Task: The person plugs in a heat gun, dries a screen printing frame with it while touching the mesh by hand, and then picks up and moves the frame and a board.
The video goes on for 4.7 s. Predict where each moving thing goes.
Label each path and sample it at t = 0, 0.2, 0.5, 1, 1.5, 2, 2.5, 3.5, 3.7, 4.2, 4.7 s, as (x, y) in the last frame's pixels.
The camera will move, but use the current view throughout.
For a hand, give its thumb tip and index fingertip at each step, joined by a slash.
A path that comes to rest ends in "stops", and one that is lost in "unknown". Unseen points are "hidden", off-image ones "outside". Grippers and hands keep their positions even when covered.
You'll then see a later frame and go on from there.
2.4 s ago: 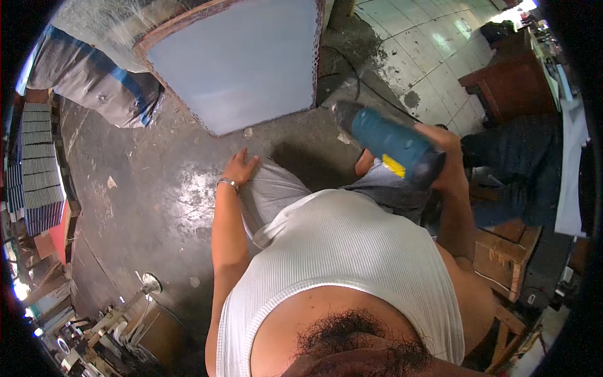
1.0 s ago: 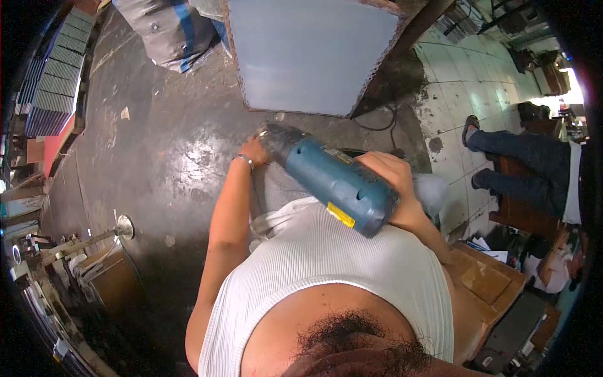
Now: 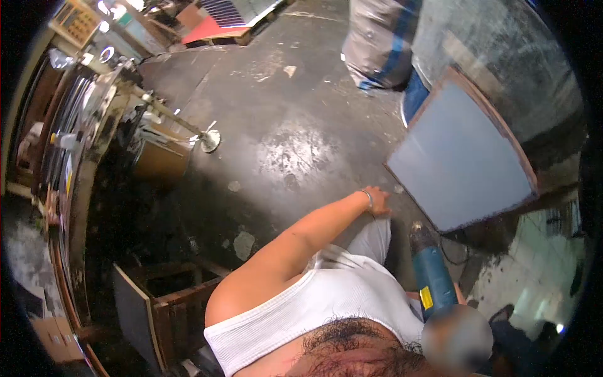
blue heat gun with yellow label: (431, 271) (469, 271) (469, 267) (488, 277) (440, 276) (477, 293) (502, 307) (500, 323) (466, 309) (487, 331) (484, 320)
left hand: (390, 213)/(388, 196) (390, 210)/(385, 193) (390, 209)/(387, 192) (392, 212)/(390, 194) (390, 209)/(389, 194) (389, 209)/(389, 193) (390, 209)/(387, 194) (389, 209)/(389, 192) (390, 206)/(387, 190) (386, 204)/(386, 191) (422, 237)/(441, 217)
right hand: (437, 277)/(454, 263) (449, 294)/(469, 280) (454, 295)/(478, 277) (470, 301)/(491, 289) (435, 304)/(460, 284) (459, 320)/(486, 310) (478, 329)/(496, 323) (472, 340)/(492, 333) (455, 332)/(477, 319) (473, 343)/(490, 344) (473, 320)/(482, 319)

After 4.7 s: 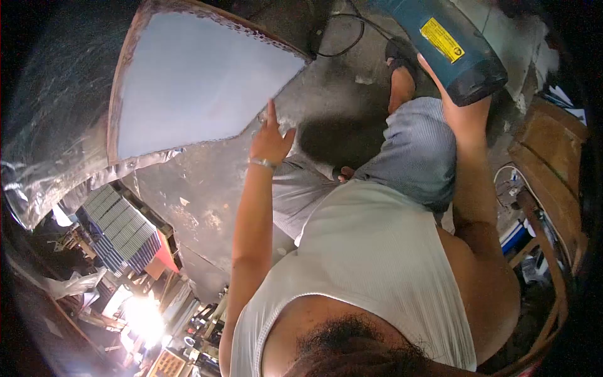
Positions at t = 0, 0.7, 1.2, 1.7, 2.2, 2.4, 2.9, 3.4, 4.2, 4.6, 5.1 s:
blue heat gun with yellow label: (438, 38) (440, 31) (428, 27) (427, 27) (426, 25) (422, 19) (422, 15) (410, 7) (408, 8) (415, 12) (419, 12)
left hand: (293, 132)/(266, 102) (296, 71)/(249, 43) (289, 58)/(230, 37) (284, 55)/(221, 40) (275, 62)/(224, 64) (212, 78)/(199, 105) (168, 121)/(176, 140) (172, 133)/(184, 142) (224, 98)/(197, 118) (245, 45)/(181, 71) unknown
right hand: (431, 64)/(433, 44) (440, 55)/(446, 43) (435, 56)/(441, 41) (435, 56)/(442, 42) (428, 53)/(437, 39) (424, 51)/(435, 39) (426, 50)/(441, 35) (420, 43)/(433, 32) (412, 43)/(430, 20) (417, 47)/(440, 27) (421, 45)/(443, 30)

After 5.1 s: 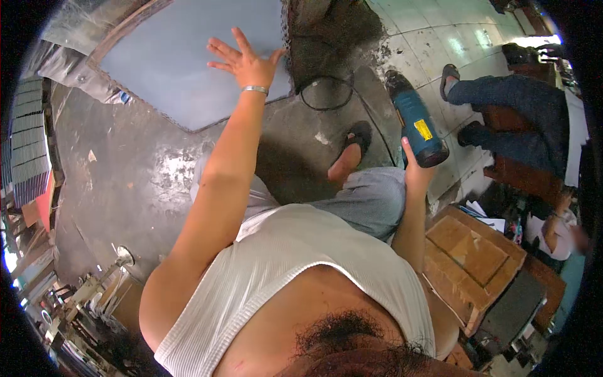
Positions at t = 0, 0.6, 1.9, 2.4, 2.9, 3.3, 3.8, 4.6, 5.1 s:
blue heat gun with yellow label: (416, 120) (413, 117) (414, 118) (413, 118) (414, 118) (413, 116) (411, 115) (400, 115) (392, 111)
right hand: (404, 139)/(421, 137) (402, 137)/(418, 130) (403, 137)/(416, 131) (404, 138)/(416, 133) (405, 138)/(413, 136) (407, 135)/(411, 138) (404, 135)/(410, 138) (398, 137)/(403, 135) (392, 135)/(396, 134)

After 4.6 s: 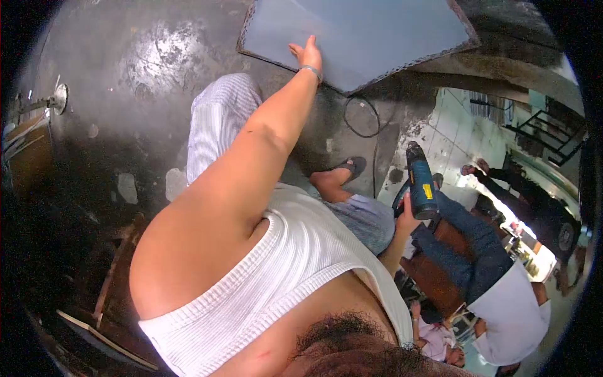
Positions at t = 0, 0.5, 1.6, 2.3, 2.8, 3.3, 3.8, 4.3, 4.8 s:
blue heat gun with yellow label: (420, 182) (420, 176) (416, 166) (418, 166) (421, 167) (450, 186) (379, 169) (398, 169) (444, 193)
left hand: (312, 36)/(290, 46) (293, 42)/(277, 52) (288, 18)/(255, 25) outside (399, 10)/outside (309, 62)/(285, 58) (324, 67)/(317, 36) (295, 115)/(292, 108) (277, 89)/(273, 73)
right hand: (407, 194)/(410, 195) (407, 189)/(408, 191) (403, 181)/(406, 186) (405, 181)/(410, 183) (404, 181)/(414, 181) (424, 191)/(428, 189) (380, 192)/(389, 179) (379, 201)/(402, 181) (414, 221)/(431, 216)

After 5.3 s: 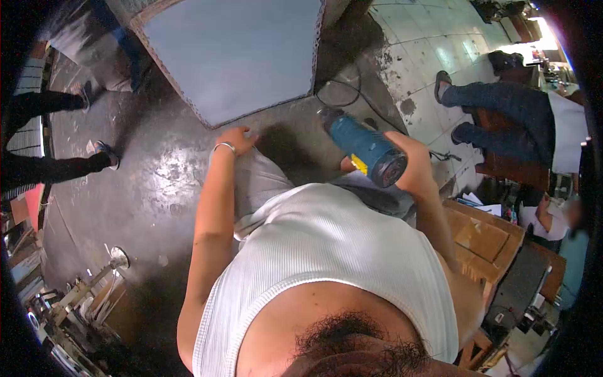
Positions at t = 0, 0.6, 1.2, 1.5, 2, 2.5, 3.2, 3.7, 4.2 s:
blue heat gun with yellow label: (364, 148) (332, 159) (382, 132) (372, 136) (362, 160) (397, 160) (434, 96) (423, 92) (423, 83)
wooden screen printing frame: (237, 52) (237, 52) (237, 52) (237, 52) (237, 52) (237, 52) (257, 46) (251, 50) (267, 70)
left hand: (256, 139)/(246, 129) (248, 146)/(240, 142) (249, 140)/(241, 136) (249, 141)/(242, 138) (250, 140)/(240, 135) (230, 84)/(222, 67) outside (190, 21)/(176, 16) (231, 52)/(231, 40)
right hand: (379, 170)/(385, 131) (355, 181)/(360, 142) (402, 161)/(408, 123) (396, 160)/(399, 129) (391, 183)/(395, 140) (414, 188)/(427, 148) (421, 110)/(433, 108) (411, 102)/(421, 100) (413, 95)/(417, 94)

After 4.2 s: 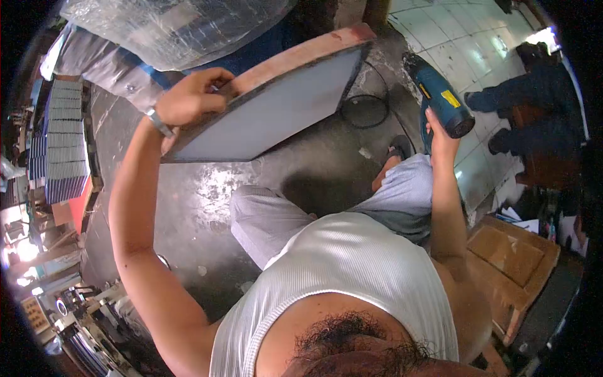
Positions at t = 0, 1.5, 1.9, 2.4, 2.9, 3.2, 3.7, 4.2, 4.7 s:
blue heat gun with yellow label: (438, 96) (432, 92) (445, 96) (452, 97) (447, 99) (446, 105) (343, 166) (353, 150) (416, 105)
wooden screen printing frame: (273, 106) (162, 170) (225, 112) (251, 88) (251, 82) (253, 93) stops
left hand: (227, 101)/(232, 85) (93, 167)/(98, 159) (152, 101)/(156, 101) (230, 23)/(224, 34) (224, 16)/(222, 26) (221, 39)/(226, 43) (266, 185)/(245, 172) (269, 182)/(245, 167) (269, 183)/(241, 168)
right hand: (428, 111)/(434, 108) (424, 109)/(426, 106) (435, 109)/(438, 109) (442, 114)/(445, 112) (438, 116)/(442, 114) (432, 129)/(438, 121) (357, 188)/(358, 165) (369, 199)/(373, 174) (406, 162)/(420, 125)

